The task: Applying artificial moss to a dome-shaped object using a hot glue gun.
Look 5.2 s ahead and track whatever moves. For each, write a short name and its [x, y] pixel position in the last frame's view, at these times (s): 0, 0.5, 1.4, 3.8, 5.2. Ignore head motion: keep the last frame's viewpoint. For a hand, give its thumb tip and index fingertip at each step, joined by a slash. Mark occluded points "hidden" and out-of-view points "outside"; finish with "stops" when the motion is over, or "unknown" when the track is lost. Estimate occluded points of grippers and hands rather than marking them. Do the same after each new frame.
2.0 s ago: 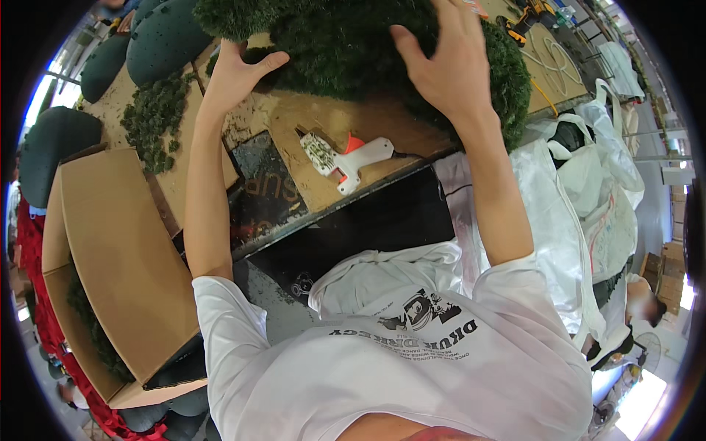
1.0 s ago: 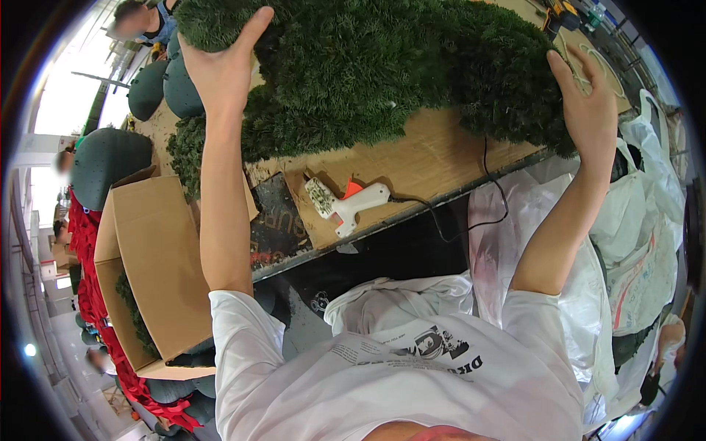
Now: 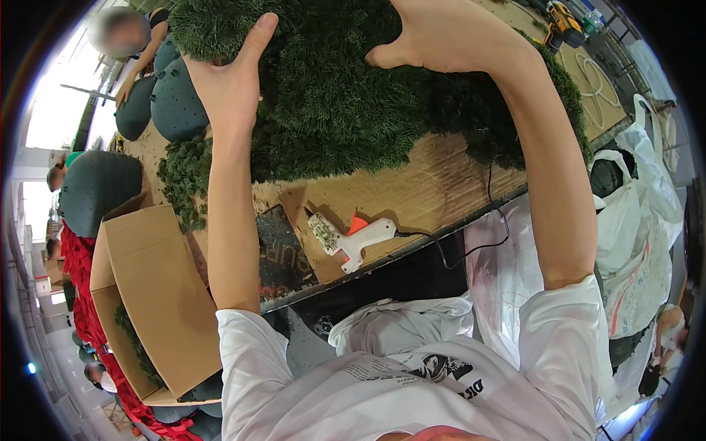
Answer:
large moss-covered figure: [342, 99] [338, 92] [344, 71] [344, 72] [343, 78]
white hot glue gun with orange trigger: [350, 240] [350, 240] [350, 240] hidden outside
left hand: [262, 23]/[216, 14] outside outside outside outside
right hand: [385, 52]/outside [381, 46]/outside [367, 11]/outside outside/[410, 12] [427, 5]/outside

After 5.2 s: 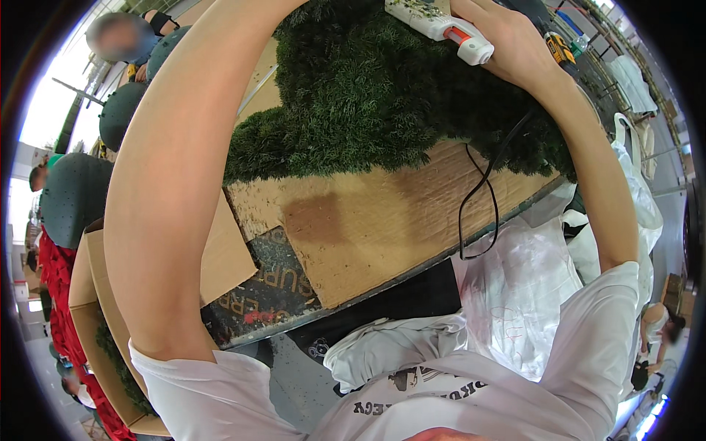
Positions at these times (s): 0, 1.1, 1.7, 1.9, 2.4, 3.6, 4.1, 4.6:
large moss-covered figure: [359, 99] hidden hidden [362, 101] hidden [371, 95] outside [339, 75]
white hot glue gun with orange trigger: [439, 24] [442, 23] [443, 23] [442, 24] [442, 25] [346, 251] [355, 250] [355, 250]
right hand: [452, 36]/[462, 18] [452, 35]/[466, 15] [451, 34]/[465, 16] [451, 35]/[465, 17] [450, 37]/[464, 18] [373, 252]/[356, 231] [110, 370]/[106, 369] [165, 350]/[164, 350]

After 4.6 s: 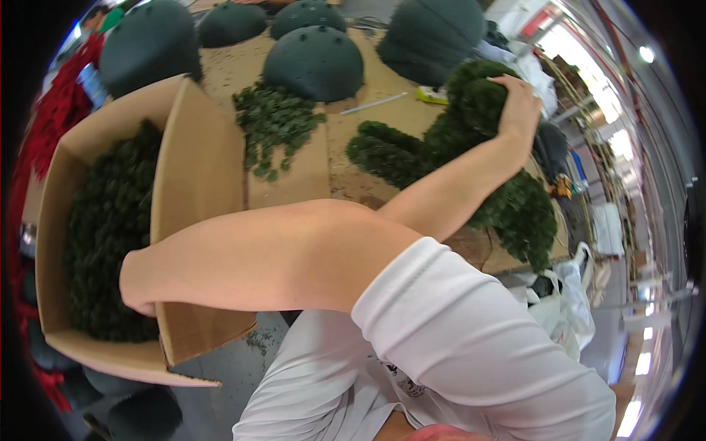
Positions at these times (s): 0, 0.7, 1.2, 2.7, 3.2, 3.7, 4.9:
large moss-covered figure: [463, 143] [485, 184] [482, 185] [478, 169] [474, 169] [478, 170] [481, 167]
small moss tuft: hidden hidden hidden [460, 238] [474, 237] [508, 233] [526, 214]
left hand: [525, 136]/[526, 93] [522, 132]/[521, 89] [521, 131]/[519, 87] [516, 116]/[519, 68] [513, 113]/[519, 66] [515, 116]/[517, 69] [517, 118]/[518, 71]
right hand: [153, 265]/[150, 265] [119, 279]/[118, 274] [104, 284]/[109, 269] [457, 244]/[463, 237] [469, 241]/[472, 243] [504, 236]/[511, 250] [533, 215]/[526, 204]

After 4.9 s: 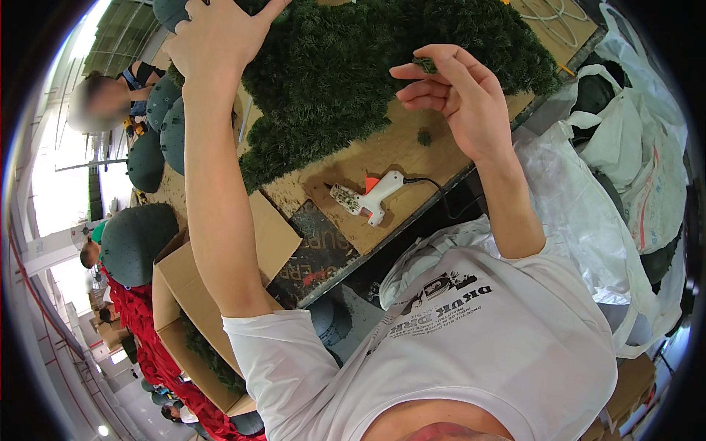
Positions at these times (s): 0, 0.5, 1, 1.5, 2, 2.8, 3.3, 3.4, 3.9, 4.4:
large moss-covered figure: [325, 77] [324, 76] [323, 79] [324, 86] stops
small moss tuft: [426, 65] [405, 48] [332, 3] hidden hidden hidden hidden hidden hidden hidden
left hand: outside outside [273, 1]/outside [276, 1]/outside [276, 1]/outside [276, 1]/outside [275, 3]/outside [277, 7]/outside [291, 22]/outside [271, 22]/[200, 3]
right hand: [433, 58]/[414, 50] [422, 49]/[396, 36] [340, 13]/[333, 8] [305, 10]/[303, 8] [304, 11]/[303, 11] [301, 7]/[311, 11] [298, 10]/[314, 12] [293, 9]/[310, 12] [310, 5]/[305, 10] [298, 11]/[305, 13]

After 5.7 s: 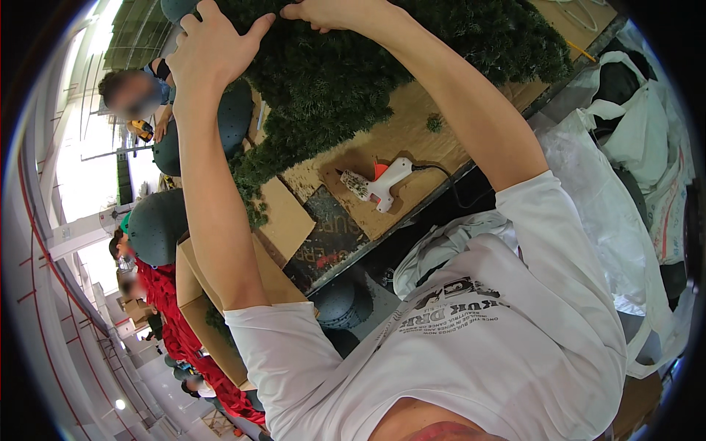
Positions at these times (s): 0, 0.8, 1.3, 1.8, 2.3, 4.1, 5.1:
white hot glue gun with orange trigger: [376, 185] [376, 185] [376, 185] [367, 190] [351, 57] [328, 29] [326, 30]
left hand: [266, 21]/[203, 12] [234, 25]/[206, 5] [245, 13]/[205, 5] [258, 16]/outside stops
right hand: [292, 12]/[312, 1] [373, 31]/[370, 27] [413, 179]/[393, 161] [396, 187]/[378, 172] [393, 66]/[364, 35] [370, 26]/outside [369, 25]/outside

